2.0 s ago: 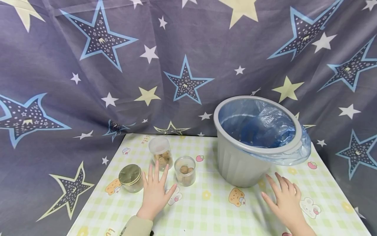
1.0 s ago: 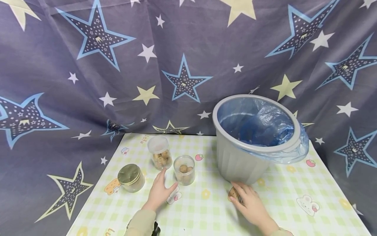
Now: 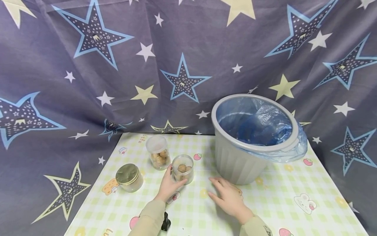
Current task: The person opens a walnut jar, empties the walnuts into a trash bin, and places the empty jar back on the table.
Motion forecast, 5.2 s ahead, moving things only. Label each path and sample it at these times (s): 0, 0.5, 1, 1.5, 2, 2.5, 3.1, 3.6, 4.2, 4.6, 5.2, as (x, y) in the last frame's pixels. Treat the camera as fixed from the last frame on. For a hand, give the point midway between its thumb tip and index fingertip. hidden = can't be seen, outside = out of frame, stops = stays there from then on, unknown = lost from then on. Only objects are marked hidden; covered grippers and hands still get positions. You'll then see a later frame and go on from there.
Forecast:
clear plastic jar: (183, 171) (183, 170) (187, 174) (189, 174) (191, 176) (192, 180) (192, 186) (193, 187) stops
clear round jar lid: (183, 164) (183, 164) (187, 167) (191, 170) (195, 173) (196, 177) (198, 183) (199, 185) stops
bunch of brown walnuts: (184, 169) (184, 169) (187, 172) (190, 174) (192, 176) (193, 180) (193, 186) (193, 187) (195, 189) stops
left hand: (175, 170) (178, 168) (183, 170) (186, 171) (188, 175) (188, 179) (189, 184) (189, 185) (192, 188) stops
right hand: (204, 184) (198, 179) (195, 176) (193, 173) (191, 171) (189, 175) (187, 181) (189, 183) (191, 184) stops

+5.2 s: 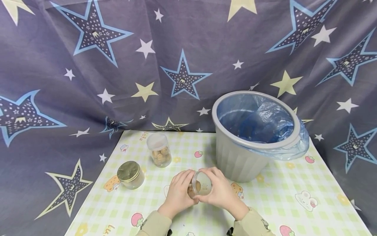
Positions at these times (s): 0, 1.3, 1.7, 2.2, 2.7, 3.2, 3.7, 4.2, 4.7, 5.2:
clear round jar lid: (203, 183) (203, 191) (205, 187) (205, 186) (204, 187) (204, 189) (205, 186) (205, 187) (205, 189) (206, 185)
right hand: (192, 183) (194, 194) (193, 182) (194, 181) (194, 184) (194, 192) (194, 179) (194, 184) (194, 190) (196, 179)

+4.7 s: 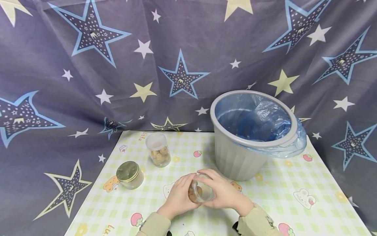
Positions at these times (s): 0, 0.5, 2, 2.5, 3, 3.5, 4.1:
clear plastic jar: (196, 190) (198, 187) (196, 190) (192, 188) (184, 181) (176, 179) (174, 179)
bunch of brown walnuts: (196, 193) (197, 191) (196, 192) (192, 188) (181, 183) (174, 180) (172, 180)
left hand: (195, 187) (195, 185) (194, 187) (190, 186) (179, 180) (171, 178) (168, 178)
right hand: (193, 189) (195, 178) (195, 186) (197, 184) (200, 183) (201, 187) (197, 190)

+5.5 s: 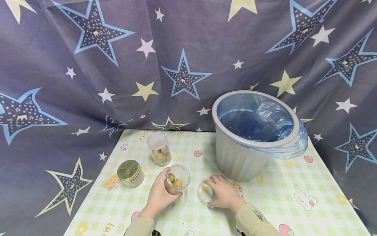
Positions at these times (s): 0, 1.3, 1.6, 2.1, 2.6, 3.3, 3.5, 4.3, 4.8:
clear plastic jar: hidden (178, 180) (177, 179) (177, 180) (176, 180) (175, 181) (174, 181) (172, 181) (170, 179)
bunch of brown walnuts: hidden (176, 182) (175, 182) (174, 183) (173, 183) (172, 183) (172, 183) (170, 184) (167, 181)
right hand: (201, 191) (200, 192) (199, 187) (200, 175) (204, 170) (224, 157) (236, 145) (270, 134) (270, 137)

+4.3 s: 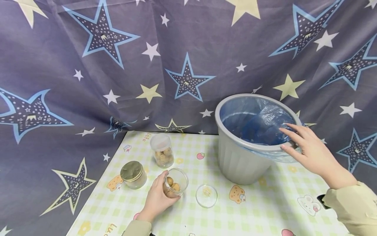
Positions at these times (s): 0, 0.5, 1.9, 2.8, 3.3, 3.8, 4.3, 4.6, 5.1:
clear plastic jar: (175, 183) (172, 181) (188, 142) (217, 124) (221, 117) (222, 115) stops
bunch of brown walnuts: (173, 186) (170, 183) (183, 147) (209, 129) (215, 126) (221, 123) (227, 119) (233, 123) hidden
left hand: (169, 183) (167, 180) (181, 142) (208, 123) (214, 115) (216, 111) stops

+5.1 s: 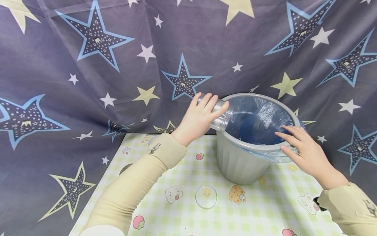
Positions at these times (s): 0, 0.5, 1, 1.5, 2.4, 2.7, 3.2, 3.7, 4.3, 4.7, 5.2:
clear plastic jar: (217, 114) (216, 116) (214, 120) (211, 136) (198, 156) (193, 160) (190, 166) (192, 168) (197, 166) stops
left hand: (213, 109) (208, 113) (205, 118) (203, 133) (191, 156) (187, 161) (185, 165) (189, 163) (193, 160) stops

